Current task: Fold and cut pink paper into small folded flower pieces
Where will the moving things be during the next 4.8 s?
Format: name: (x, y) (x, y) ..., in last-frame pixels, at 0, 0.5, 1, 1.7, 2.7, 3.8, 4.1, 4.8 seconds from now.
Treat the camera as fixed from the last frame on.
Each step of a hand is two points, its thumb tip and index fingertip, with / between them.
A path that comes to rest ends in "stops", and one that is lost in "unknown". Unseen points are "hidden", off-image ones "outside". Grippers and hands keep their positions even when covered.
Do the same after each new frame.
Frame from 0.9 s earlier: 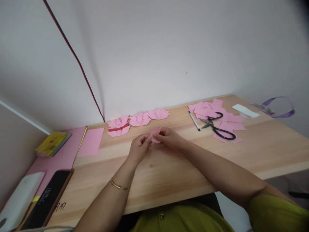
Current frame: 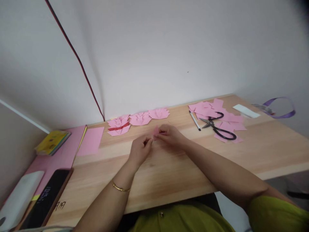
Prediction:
left hand: (152, 140)/(153, 142) (157, 145)/(157, 146) (156, 145)/(156, 146) (159, 147)/(160, 146) (159, 148)/(159, 147) (161, 149)/(157, 138) (162, 151)/(159, 143) (162, 150)/(159, 142)

